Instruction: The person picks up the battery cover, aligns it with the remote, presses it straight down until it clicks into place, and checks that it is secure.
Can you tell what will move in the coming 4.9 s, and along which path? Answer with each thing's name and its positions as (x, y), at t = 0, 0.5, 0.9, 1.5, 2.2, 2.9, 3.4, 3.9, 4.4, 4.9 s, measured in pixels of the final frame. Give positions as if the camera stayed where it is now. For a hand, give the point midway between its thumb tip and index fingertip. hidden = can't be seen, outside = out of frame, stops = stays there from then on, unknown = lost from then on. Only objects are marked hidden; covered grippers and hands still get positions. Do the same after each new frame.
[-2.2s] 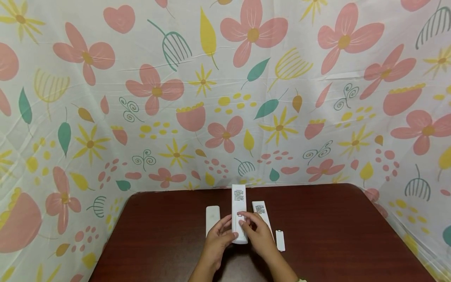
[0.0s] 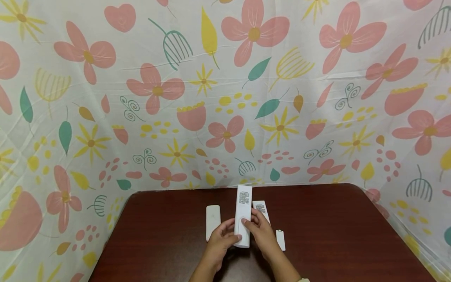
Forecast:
right hand: (251, 213) (250, 214) (250, 215) (250, 215) (249, 215) (250, 213) (250, 215) (250, 218) (249, 220) (250, 222)

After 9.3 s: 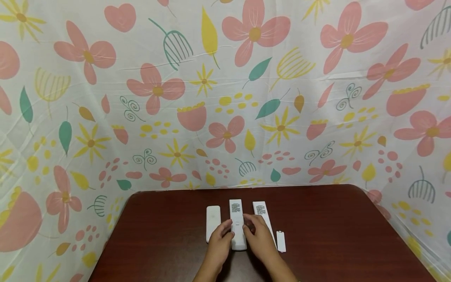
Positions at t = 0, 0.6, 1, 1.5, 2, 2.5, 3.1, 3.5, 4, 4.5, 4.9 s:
left hand: (240, 226) (247, 229) (253, 233) (260, 237) (265, 239) (268, 239) stops
right hand: (251, 220) (256, 220) (261, 219) (268, 221) (275, 223) (283, 225) (288, 231) (287, 233) (283, 234) stops

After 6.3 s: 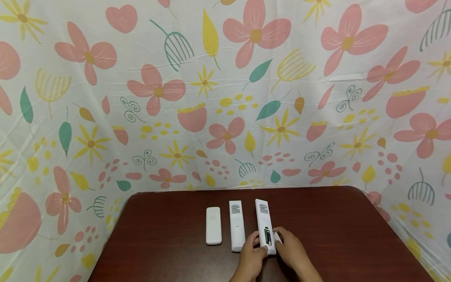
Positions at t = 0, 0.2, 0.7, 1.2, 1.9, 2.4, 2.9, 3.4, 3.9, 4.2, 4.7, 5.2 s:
white remote control: (265, 226) (264, 225) (261, 222) (257, 218) (250, 213) (246, 213) (245, 211) (244, 211) (245, 211) stops
white battery cover: (278, 238) (276, 237) (274, 234) (269, 229) (263, 225) (259, 224) (257, 222) (257, 221) (256, 219) (253, 220) (250, 220) (249, 222)
left hand: (271, 239) (270, 238) (268, 236) (262, 233) (256, 230) (251, 229) stops
right hand: (282, 236) (281, 234) (279, 230) (274, 226) (267, 223) (264, 221) (262, 218) (262, 216) (262, 212) (259, 212) (255, 213) (255, 215)

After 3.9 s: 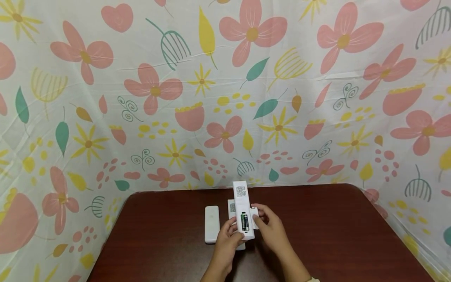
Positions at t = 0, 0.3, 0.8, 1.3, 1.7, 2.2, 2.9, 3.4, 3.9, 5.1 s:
white battery cover: (254, 217) (251, 218) (248, 219) (247, 220) (247, 222) (246, 222) (246, 223) (246, 222) (246, 222) (247, 227)
right hand: (260, 211) (257, 210) (254, 211) (253, 213) (252, 214) (252, 214) (252, 215) (253, 213) (256, 209) (254, 214)

